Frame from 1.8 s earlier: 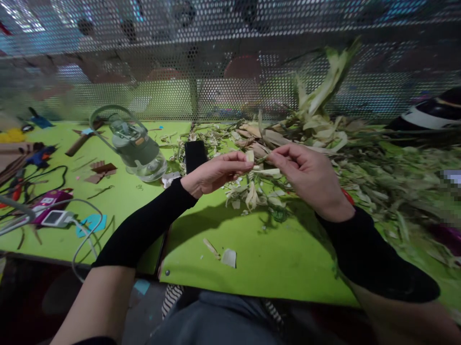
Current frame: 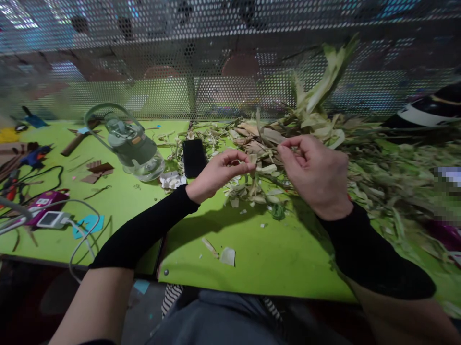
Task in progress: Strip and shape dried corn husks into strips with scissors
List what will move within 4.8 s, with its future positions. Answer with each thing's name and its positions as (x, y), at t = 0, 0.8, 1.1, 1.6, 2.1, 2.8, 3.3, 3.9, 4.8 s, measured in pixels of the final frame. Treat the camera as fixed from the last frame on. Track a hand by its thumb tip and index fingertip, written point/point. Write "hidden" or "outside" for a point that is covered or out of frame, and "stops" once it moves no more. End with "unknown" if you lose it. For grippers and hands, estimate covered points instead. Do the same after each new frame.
small knotted corn husk bundle: (259, 172) (258, 171) (261, 175) (261, 174) (257, 165) (268, 156) (262, 167) (256, 153) (254, 180)
left hand: (264, 165)/(249, 168) (268, 164)/(250, 165) (274, 174)/(253, 173) (265, 170)/(250, 170) (264, 156)/(245, 162) (263, 155)/(249, 157) (265, 167)/(247, 169) (255, 148)/(236, 153) (259, 168)/(241, 170)
right hand: (278, 147)/(278, 153) (265, 158)/(264, 161) (268, 155)/(268, 160) (267, 155)/(268, 160) (259, 159)/(262, 164) (249, 162)/(256, 171) (271, 159)/(271, 169) (228, 180)/(229, 188) (270, 149)/(276, 165)

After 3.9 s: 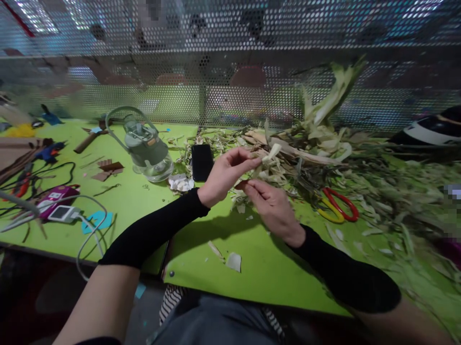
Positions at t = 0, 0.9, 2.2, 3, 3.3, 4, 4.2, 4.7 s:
small knotted corn husk bundle: (267, 161) (263, 187) (267, 195) (262, 211) (254, 186) (243, 200) (245, 203) (246, 196)
left hand: (267, 156)/(247, 160) (270, 176)/(250, 176) (261, 181)/(250, 179) (260, 198)/(247, 195) (253, 174)/(246, 176) (239, 197)/(241, 200) (241, 198)/(247, 202) (246, 185)/(247, 184)
right hand: (238, 186)/(238, 194) (281, 158)/(287, 173) unknown

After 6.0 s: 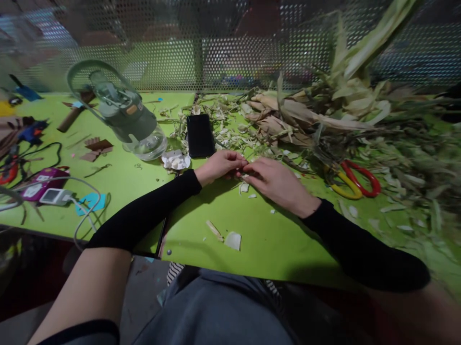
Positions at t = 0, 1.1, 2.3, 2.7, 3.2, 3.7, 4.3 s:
small knotted corn husk bundle: (241, 176) (249, 175) (250, 180) (250, 174) (249, 169) (257, 164) (252, 173)
left hand: (245, 163)/(245, 166) (244, 169)/(245, 170) (250, 170)/(248, 170) (242, 161)/(241, 163) (230, 150)/(232, 152) (243, 153)/(239, 157) (257, 156)/(247, 161)
right hand: (244, 175)/(242, 175) (252, 165)/(254, 167) (249, 165)/(250, 166) (253, 165)/(252, 166) (258, 159)/(262, 166) (267, 149)/(272, 156) (264, 156)/(268, 165)

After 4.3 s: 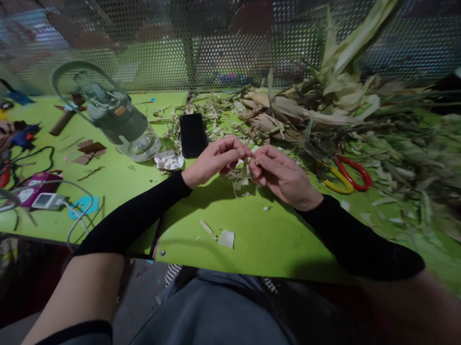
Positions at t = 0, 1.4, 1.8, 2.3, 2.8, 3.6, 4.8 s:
small knotted corn husk bundle: (243, 171) (247, 173) (250, 181) (249, 174) (246, 172) stops
left hand: (247, 153)/(237, 158) (246, 154)/(240, 158) (256, 172)/(246, 173) (252, 159)/(242, 162) (249, 162)/(239, 159) (238, 159)/(239, 155) (244, 158)/(241, 153)
right hand: (252, 153)/(258, 162) (250, 153)/(258, 160) (246, 157)/(251, 155) (247, 159)/(249, 164) (248, 161)/(251, 165) (244, 162)/(244, 165) (240, 161)/(245, 165)

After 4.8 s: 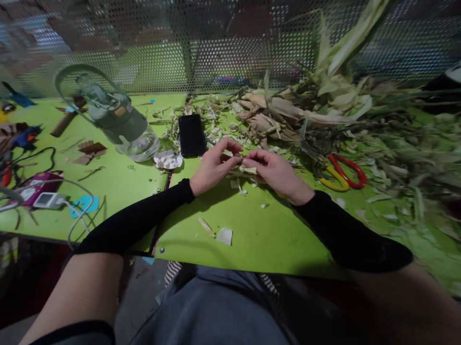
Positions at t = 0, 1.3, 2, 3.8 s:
scissors with red and yellow handles: (335, 168) (335, 168) (335, 168) (333, 258)
left hand: (241, 157)/(239, 152) (249, 167)/(242, 161) (246, 160)/(240, 161) (237, 169)/(235, 156)
right hand: (238, 160)/(243, 163) (246, 152)/(255, 152) (320, 147)/(328, 149) (339, 291)/(306, 247)

